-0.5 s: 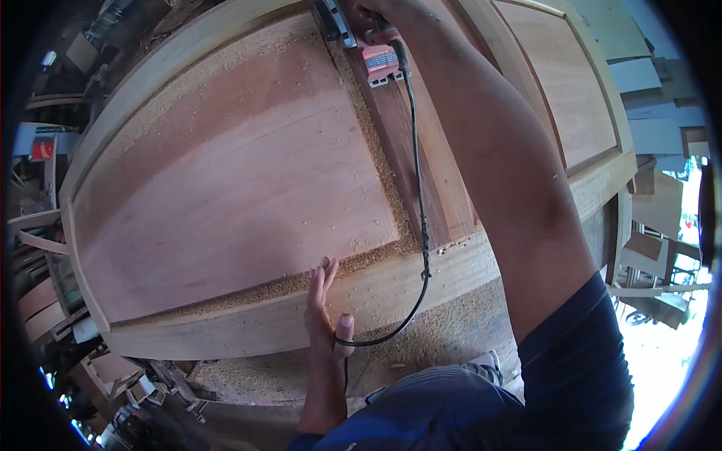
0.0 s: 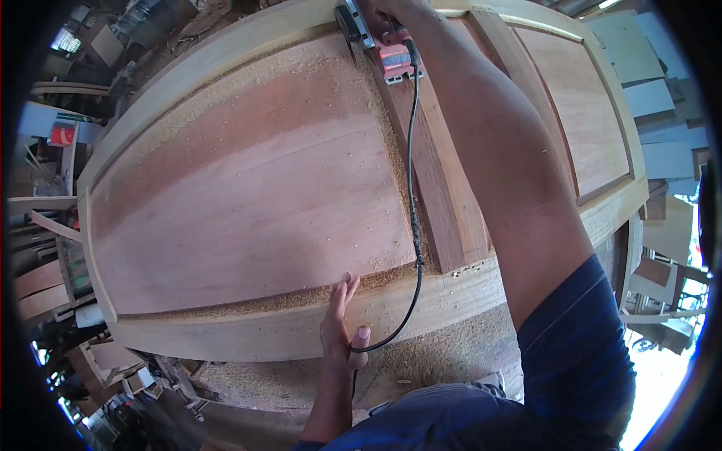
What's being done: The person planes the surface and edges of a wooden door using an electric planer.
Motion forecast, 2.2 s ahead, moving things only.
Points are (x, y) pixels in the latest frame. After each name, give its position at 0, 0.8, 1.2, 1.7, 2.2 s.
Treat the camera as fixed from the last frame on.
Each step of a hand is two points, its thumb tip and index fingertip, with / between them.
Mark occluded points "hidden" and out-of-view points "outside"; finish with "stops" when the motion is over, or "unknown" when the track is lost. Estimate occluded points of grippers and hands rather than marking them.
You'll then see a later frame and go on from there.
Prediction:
red electric planer with black cord: (380, 36) (480, 62) (546, 324) (500, 308) (487, 211)
left hand: (364, 327)/(338, 279) (341, 341)/(315, 287) (328, 350)/(299, 292) (349, 345)/(315, 289) (363, 336)/(326, 285)
right hand: outside (510, 57)/(508, 84) (559, 334)/(557, 327) (508, 313)/(514, 299) (497, 186)/(503, 188)

